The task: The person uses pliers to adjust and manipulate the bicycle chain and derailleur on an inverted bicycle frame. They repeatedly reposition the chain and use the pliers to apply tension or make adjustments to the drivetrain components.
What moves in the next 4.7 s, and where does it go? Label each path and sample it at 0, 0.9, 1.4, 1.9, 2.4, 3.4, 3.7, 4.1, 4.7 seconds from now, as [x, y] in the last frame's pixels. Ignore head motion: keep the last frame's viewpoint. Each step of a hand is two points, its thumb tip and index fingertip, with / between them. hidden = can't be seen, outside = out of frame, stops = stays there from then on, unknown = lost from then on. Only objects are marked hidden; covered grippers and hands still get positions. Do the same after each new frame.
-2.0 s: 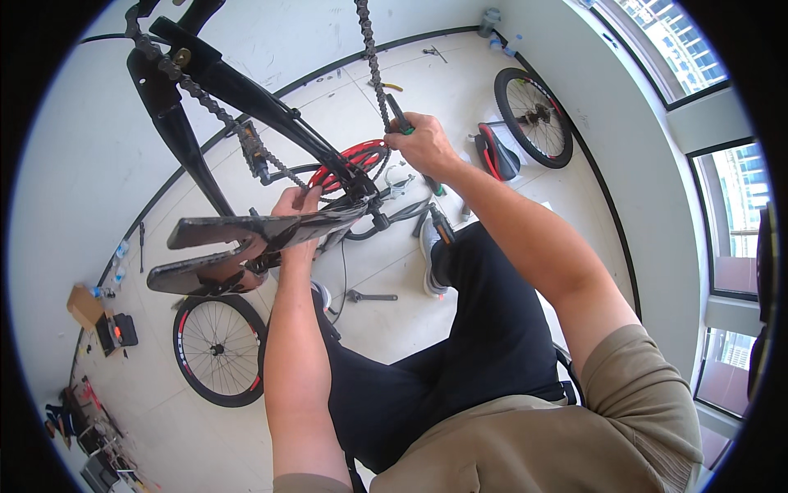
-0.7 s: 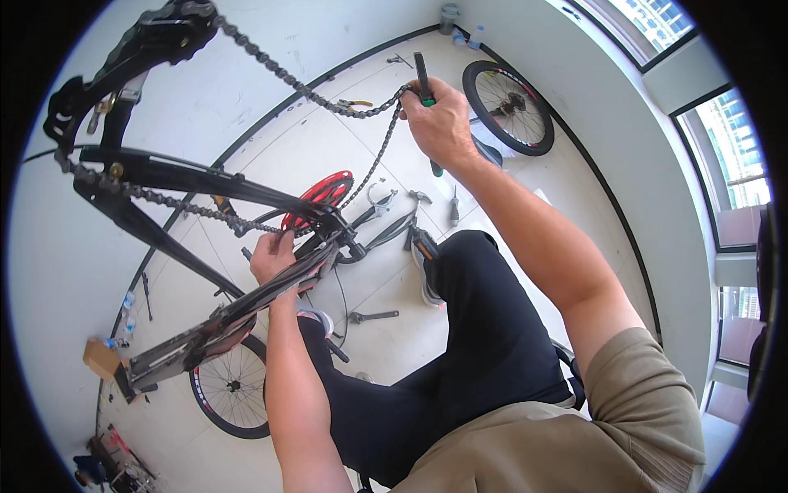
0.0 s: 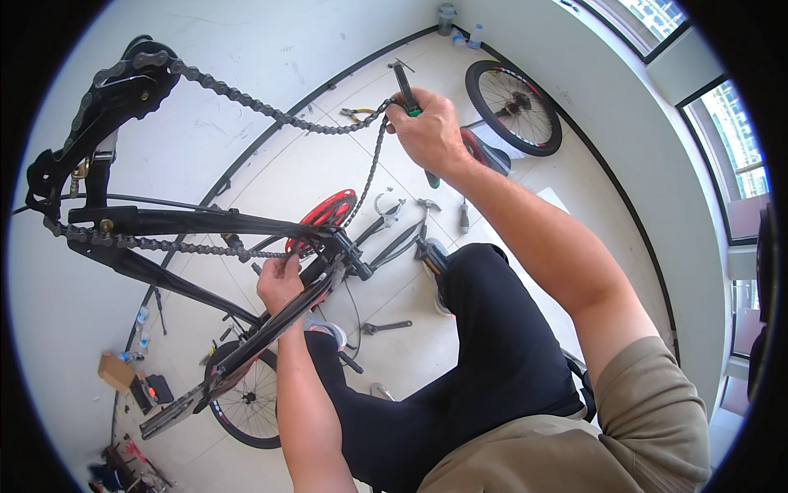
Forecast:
green-handled pliers: [415, 115] [417, 108] [419, 119] [421, 122] [427, 122] [426, 129] [426, 128] [431, 124] [439, 119]
black bicycle frame with red chainring: [265, 253] [267, 266] [273, 272] stops
right hand: [392, 106]/[392, 110] [384, 97]/[384, 98] [389, 110]/[389, 112] [390, 112]/[391, 115] [398, 112]/[398, 113] [396, 119]/[397, 123] [396, 119]/[396, 120] [402, 113]/[403, 114] [409, 103]/[411, 104]

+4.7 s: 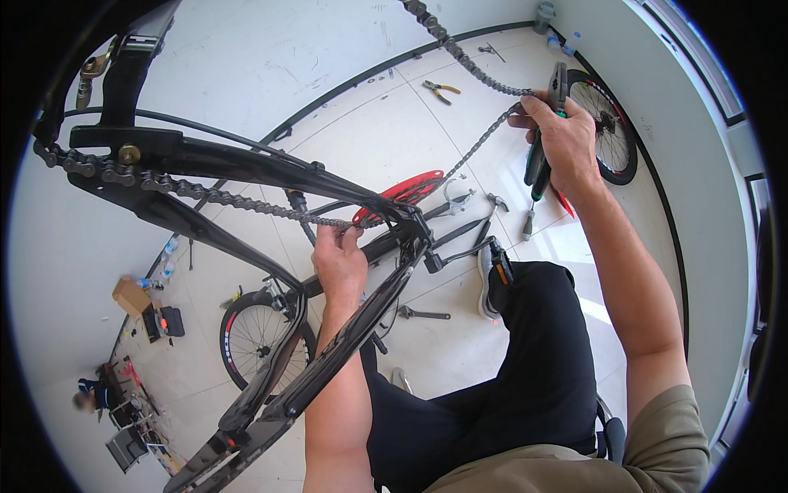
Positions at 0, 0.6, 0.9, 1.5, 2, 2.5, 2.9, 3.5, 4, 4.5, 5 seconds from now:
green-handled pliers: [550, 123] [548, 129] [552, 125] [552, 125] [544, 129] [552, 126] [543, 118] [540, 118] [524, 115] [538, 129] [536, 125]
bicycle chain: [318, 221] [312, 210] [312, 215] [305, 212] [310, 214] [311, 214] [308, 214] [307, 213] [304, 213] [302, 202] [299, 208]
left hand: [347, 230]/[347, 223] [342, 227]/[338, 223] [344, 229]/[340, 222] [336, 226]/[332, 221] [328, 226]/[325, 218] [330, 227]/[323, 214] [331, 227]/[327, 217] stops
right hand: [525, 97]/[524, 98] [521, 106]/[521, 107] [527, 99]/[525, 99] [527, 102]/[523, 104] [518, 112]/[516, 115] [526, 103]/[520, 104] [514, 96]/[510, 96] [511, 97]/[507, 96] [493, 96]/[489, 97] [510, 103]/[507, 103] [509, 100]/[506, 98]

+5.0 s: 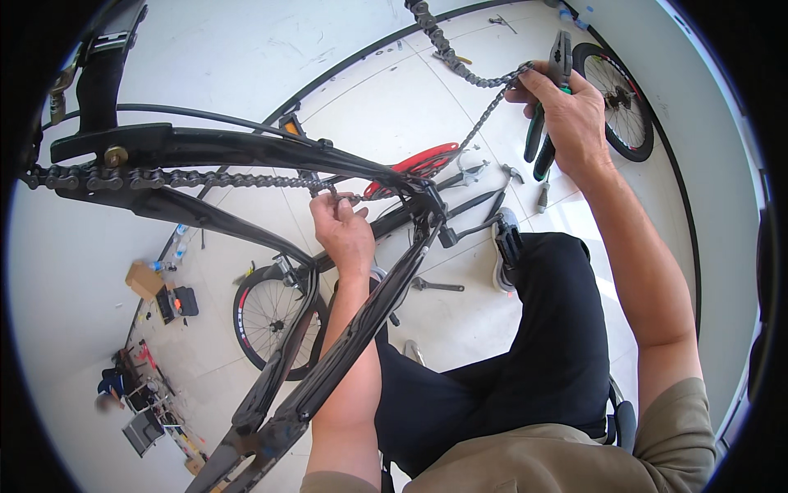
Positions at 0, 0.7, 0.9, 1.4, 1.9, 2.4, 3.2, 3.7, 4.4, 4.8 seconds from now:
green-handled pliers: [553, 99] [553, 99] [554, 97] [552, 102] [551, 108] [556, 100] [533, 101] [588, 111] [482, 113] [490, 122]
bicycle chain: [308, 184] [314, 187] [317, 193] [313, 187] [306, 204] [311, 197] [323, 189] [325, 183] stops
left hand: [344, 202]/[341, 194] [350, 202]/[344, 197] [353, 205]/[347, 200] [346, 206]/[341, 195] [345, 205]/[339, 204] [350, 196]/[344, 197] [360, 194]/[354, 193] [360, 191]/[356, 190] stops
right hand: [524, 72]/[521, 70] [522, 75]/[520, 73] [525, 72]/[522, 69] [523, 77]/[521, 75] [526, 82]/[518, 81] [528, 72]/[525, 70] [499, 71]/[492, 76] [572, 72]/[564, 77] [445, 81]/[439, 100] [454, 83]/[442, 102]

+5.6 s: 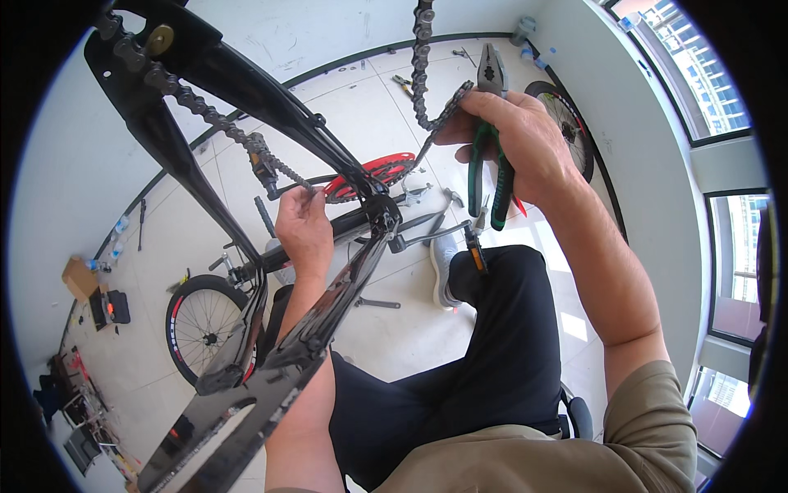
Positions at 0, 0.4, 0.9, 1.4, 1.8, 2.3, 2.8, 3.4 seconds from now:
green-handled pliers: [490, 133] [442, 132] [449, 137] [430, 147] [426, 146] [427, 142] [422, 164] [441, 175]
bicycle chain: [291, 174] [291, 173] [292, 172] [294, 175] [291, 174] [288, 174] [284, 177] [260, 189]
black bicycle frame with red chainring: [311, 210] [311, 208] [312, 209] [313, 211] [311, 209] [309, 208] [307, 211] [284, 209]
left hand: [318, 192]/[314, 192] [319, 192]/[314, 190] [320, 191]/[315, 189] [321, 190]/[315, 187] [321, 191]/[317, 188] [320, 190]/[315, 189] [318, 191]/[313, 190] [302, 195]/[298, 193]
right hand: [465, 96]/[451, 112] [418, 94]/[400, 111] [422, 103]/[404, 122] [403, 115]/[391, 132] [400, 118]/[390, 133] [397, 114]/[389, 128] [390, 158]/[389, 153] [423, 170]/[418, 164]

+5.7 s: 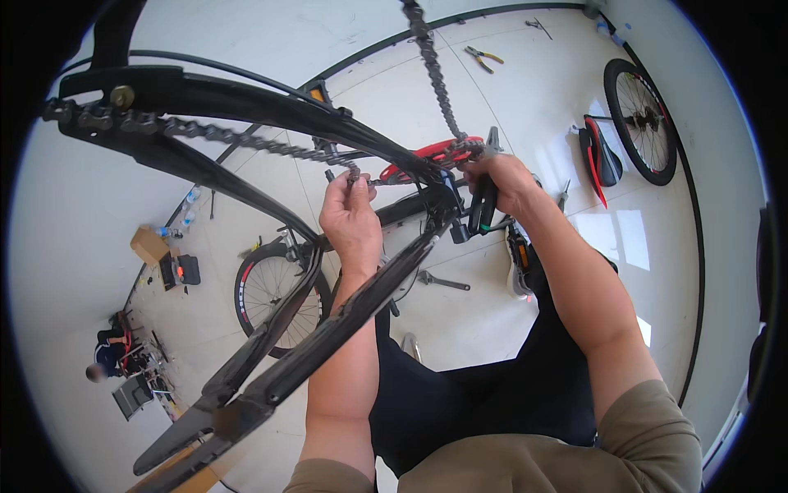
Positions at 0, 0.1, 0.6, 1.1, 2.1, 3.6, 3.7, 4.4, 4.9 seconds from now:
bicycle chain: [326, 158] [324, 151] [322, 184] [324, 176] [343, 162] [329, 172] stops
left hand: [353, 178]/[354, 172] [356, 178]/[358, 171] [371, 182]/[370, 185] [356, 180]/[360, 180] [346, 173]/[367, 181] [325, 172]/[354, 179] [325, 172]/[354, 179] [320, 171]/[350, 176] [327, 170]/[356, 172]
right hand: [468, 161]/[467, 161] [467, 162]/[466, 163] [459, 170]/[455, 164] [455, 170]/[451, 168] [454, 170]/[449, 168] [456, 167]/[460, 167] [456, 167]/[460, 167] [461, 162]/[467, 162] [463, 158]/[469, 160]

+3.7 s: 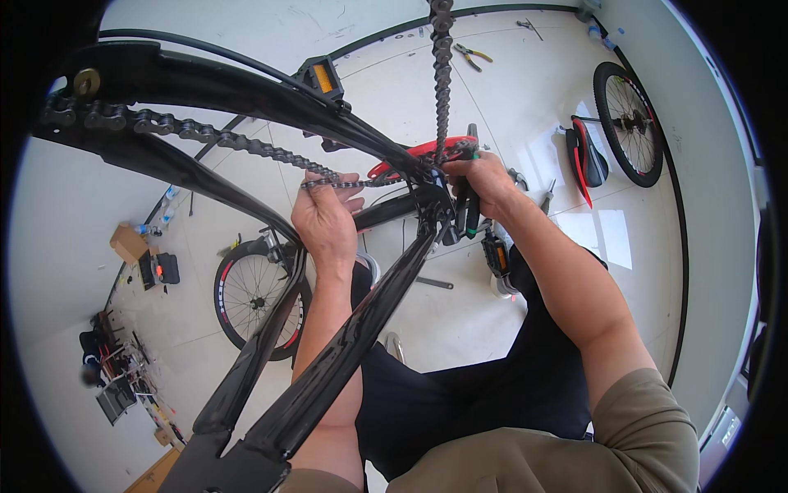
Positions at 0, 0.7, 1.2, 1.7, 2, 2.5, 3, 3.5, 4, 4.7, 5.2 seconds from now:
green-handled pliers: [469, 182] [480, 174] [483, 173] [491, 162] [493, 162] stops
bicycle chain: [314, 169] [310, 166] [311, 165] [302, 177] [303, 179] [320, 169] [325, 168] [326, 168] [327, 167] [329, 165] [336, 151]
left hand: [310, 169]/[340, 176] [305, 168]/[336, 173] [312, 167]/[343, 169] [314, 167]/[345, 168] [314, 167]/[344, 168] [364, 187]/[327, 161] [355, 184]/[332, 171] [364, 187]/[357, 179] [365, 191]/[358, 181] [376, 180]/[365, 183] [384, 169]/[369, 175]
right hand: [445, 166]/[449, 167] [450, 162]/[456, 162] [452, 158]/[459, 160] [463, 152]/[467, 152] [471, 158]/[469, 152] [478, 155]/[470, 148] [472, 152]/[467, 143] [470, 151]/[466, 145] [468, 149]/[468, 144] stops

